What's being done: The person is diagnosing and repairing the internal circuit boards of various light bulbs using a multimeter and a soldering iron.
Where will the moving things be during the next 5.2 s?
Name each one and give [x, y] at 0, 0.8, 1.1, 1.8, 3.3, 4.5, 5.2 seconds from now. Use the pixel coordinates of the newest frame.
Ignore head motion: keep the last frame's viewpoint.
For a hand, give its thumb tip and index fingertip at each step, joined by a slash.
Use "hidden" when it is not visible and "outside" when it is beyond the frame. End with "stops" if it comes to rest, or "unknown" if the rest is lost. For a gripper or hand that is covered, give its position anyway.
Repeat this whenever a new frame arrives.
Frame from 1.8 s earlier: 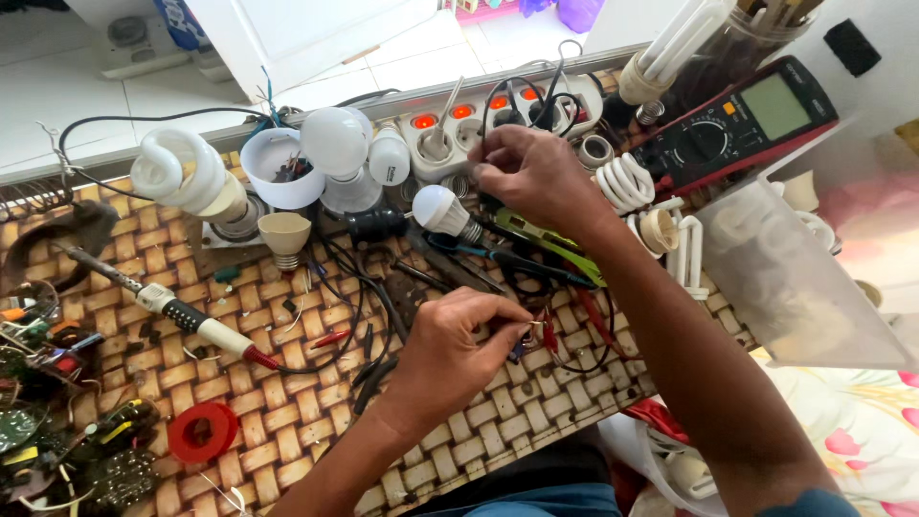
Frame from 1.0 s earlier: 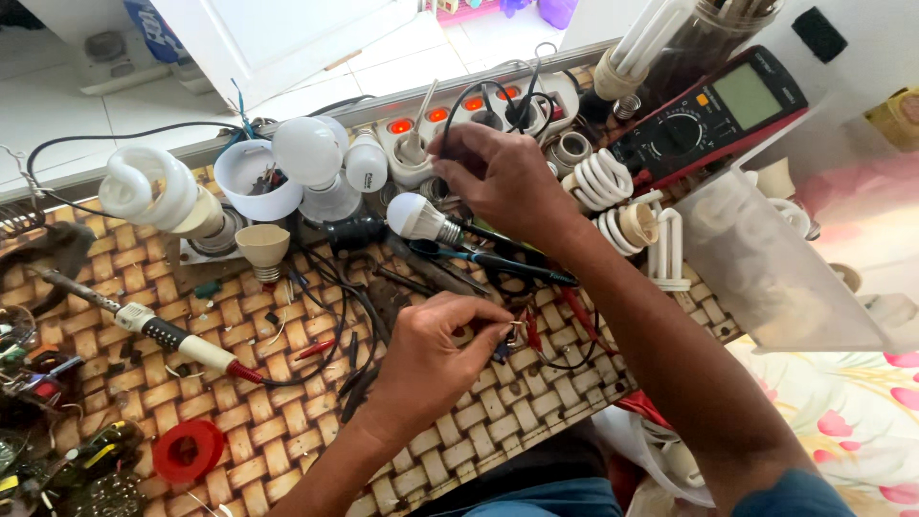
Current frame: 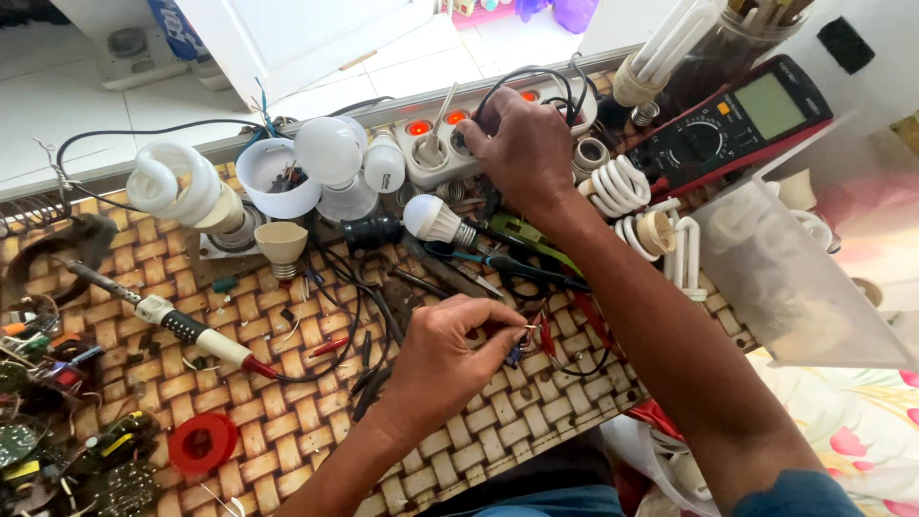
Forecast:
black power plug: [465, 139] [464, 142] [464, 142] [465, 140] [472, 205] stops
red alligator clip: [547, 339] [547, 339] [547, 339] [547, 339] [547, 339] [572, 329] [580, 324]
right hand: [459, 122]/[485, 127] [454, 129]/[478, 129] [457, 132]/[479, 132] [456, 134]/[477, 132] [558, 267]/[549, 265] [579, 333]/[588, 323] [574, 336]/[576, 323]

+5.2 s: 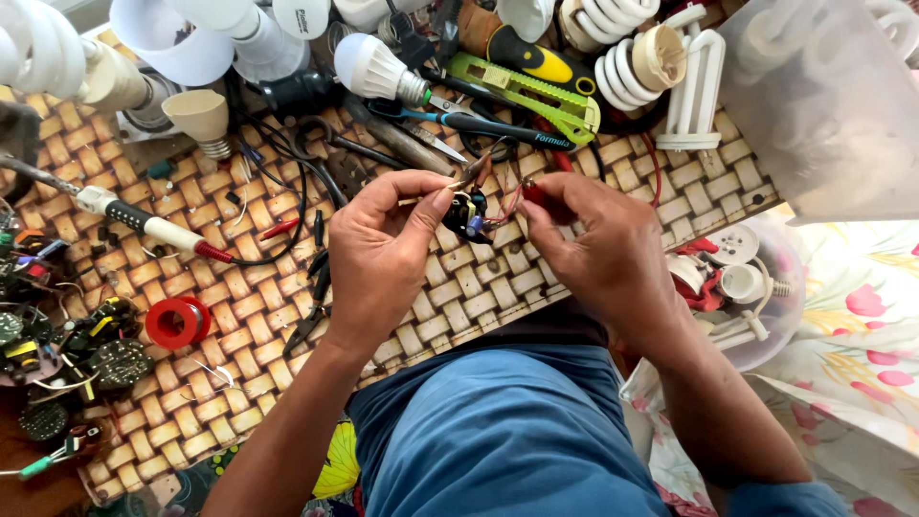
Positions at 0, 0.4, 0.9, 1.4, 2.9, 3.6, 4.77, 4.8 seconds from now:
round bulb circuit board: [467, 214] [457, 195] [456, 180] [473, 180] [481, 176] [466, 208] [461, 204] [459, 204]
red alligator clip: [530, 192] [525, 210] [501, 242] stops
black alligator clip: [480, 237] [480, 237] [480, 237] [494, 205] hidden hidden hidden hidden
left hand: [447, 192]/[448, 186] [444, 166]/[447, 165] [426, 140]/[428, 136] [433, 151]/[432, 147] [453, 158]/[468, 147] [455, 164]/[480, 170] [442, 165]/[475, 170] [440, 165]/[471, 170]
right hand: [527, 206]/[531, 191] [516, 229]/[515, 227] [513, 191]/[535, 142] [493, 204]/[501, 193] [498, 196]/[506, 180] [495, 178]/[491, 152] [512, 166]/[496, 163] [515, 163]/[499, 159]

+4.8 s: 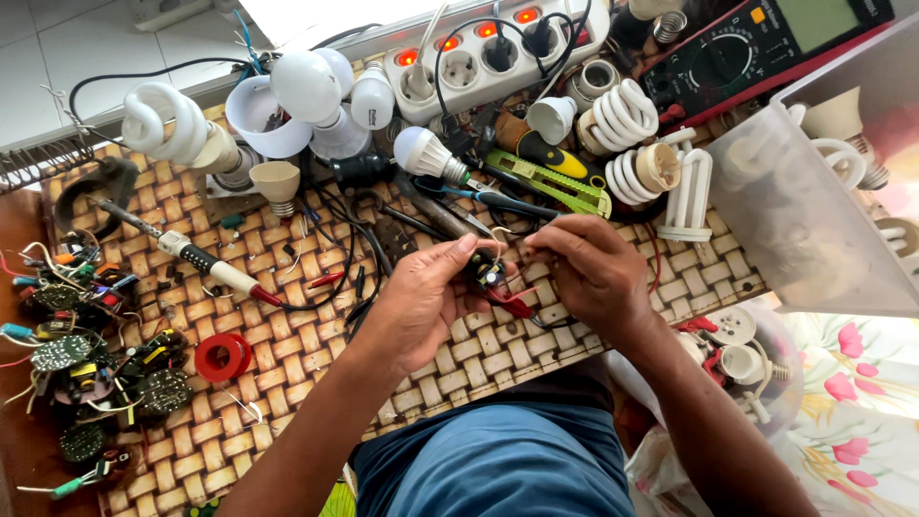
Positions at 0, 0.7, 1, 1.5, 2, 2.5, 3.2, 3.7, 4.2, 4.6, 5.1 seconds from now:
round bulb circuit board: [487, 271] [464, 293] [422, 319] [304, 387] [224, 443] [218, 446] [189, 450] [179, 446] [183, 432] [190, 428] [193, 422]
soldering iron: [189, 254] [189, 254] [189, 254] [189, 254] [189, 254] [174, 257] [260, 293] [314, 283] [299, 286] [309, 283] [313, 279]
left hand: [474, 239]/[499, 244] [443, 284]/[446, 262] [416, 323]/[418, 300] [302, 413]/[303, 374] [210, 447]/[211, 424] [193, 450]/[213, 419] [162, 454]/[183, 423] [150, 452]/[169, 422] [152, 437]/[176, 404] [159, 432]/[183, 400] [165, 426]/[187, 395]
right hand: [537, 242]/[525, 238] [456, 310]/[464, 293] [441, 329]/[436, 305] [331, 395]/[329, 376] [190, 290]/[195, 246] [161, 286]/[174, 276] [223, 328]/[220, 298] [279, 329]/[289, 287] [265, 332]/[272, 298] [279, 325]/[278, 293] [286, 319]/[287, 290]

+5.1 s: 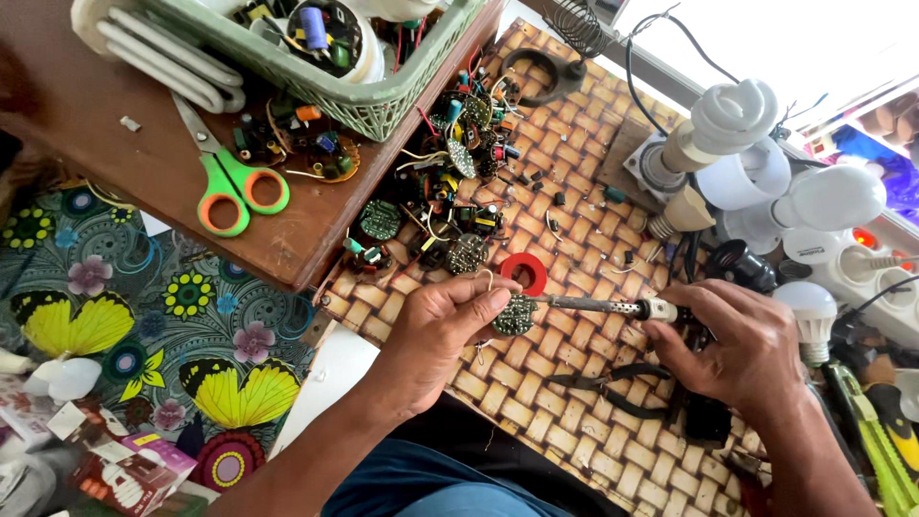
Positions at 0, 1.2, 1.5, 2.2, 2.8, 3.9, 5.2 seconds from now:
round bulb circuit board: [513, 313] [516, 316] [516, 316] [518, 320] [519, 327] [516, 329] [508, 335]
left hand: [503, 296]/[522, 287] [507, 311]/[518, 289] [508, 312]/[517, 290] [508, 318]/[513, 296] [512, 335]/[506, 309] [501, 314]/[507, 307] [496, 310]/[504, 309]
right hand: [647, 321]/[666, 302] [633, 326]/[660, 300] [632, 326]/[662, 298] [637, 332]/[648, 297] [636, 336]/[649, 301] [633, 334]/[650, 302] [626, 338]/[648, 305]

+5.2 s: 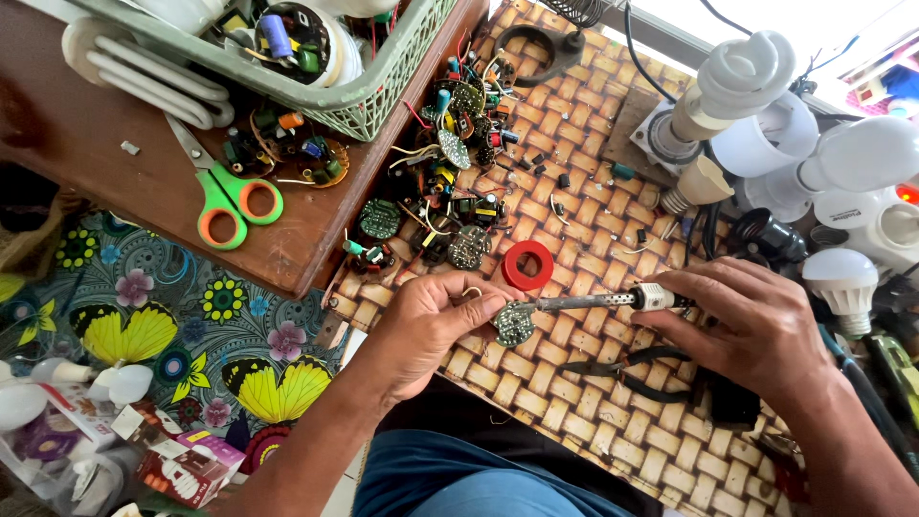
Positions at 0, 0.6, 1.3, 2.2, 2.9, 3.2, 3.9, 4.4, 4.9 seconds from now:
left hand: [499, 300]/[507, 298] [498, 308]/[505, 305] [494, 318]/[499, 318] [496, 324]/[492, 320] [493, 317]/[497, 313] [492, 316]/[499, 312] [494, 313]/[500, 306] [494, 315]/[491, 311] [496, 317]/[489, 311]

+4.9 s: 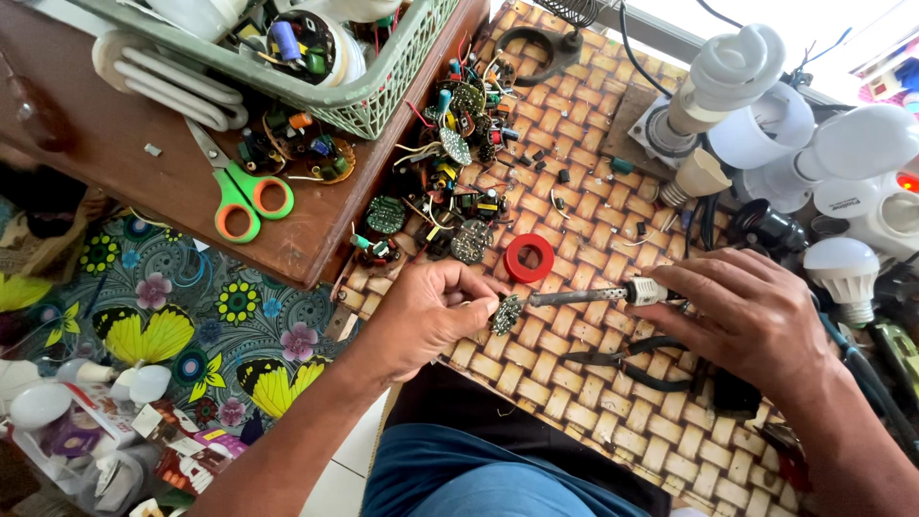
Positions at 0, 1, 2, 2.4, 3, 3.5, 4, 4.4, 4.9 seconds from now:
round bulb circuit board: [505, 313] [504, 318] [505, 319] [504, 323] [506, 320] [598, 328] [560, 325] [584, 316] [618, 285]
soldering iron: [668, 292] [664, 295] [658, 295] [656, 298] [670, 291] [659, 311] [651, 306] [644, 318] [665, 290]
left hand: [498, 308]/[492, 302] [491, 298]/[500, 296] [489, 302]/[497, 298] [493, 308]/[492, 304] [490, 305]/[490, 298] [586, 312]/[594, 302] [546, 311]/[545, 299] [570, 302]/[569, 296] [564, 376]/[569, 376]
right hand: [635, 313]/[653, 277] [627, 316]/[650, 283] [619, 320]/[642, 282] [620, 318]/[640, 284] [627, 320]/[653, 277] [624, 337]/[631, 289] [617, 318]/[626, 285] [596, 338]/[603, 288] [627, 311]/[629, 277]

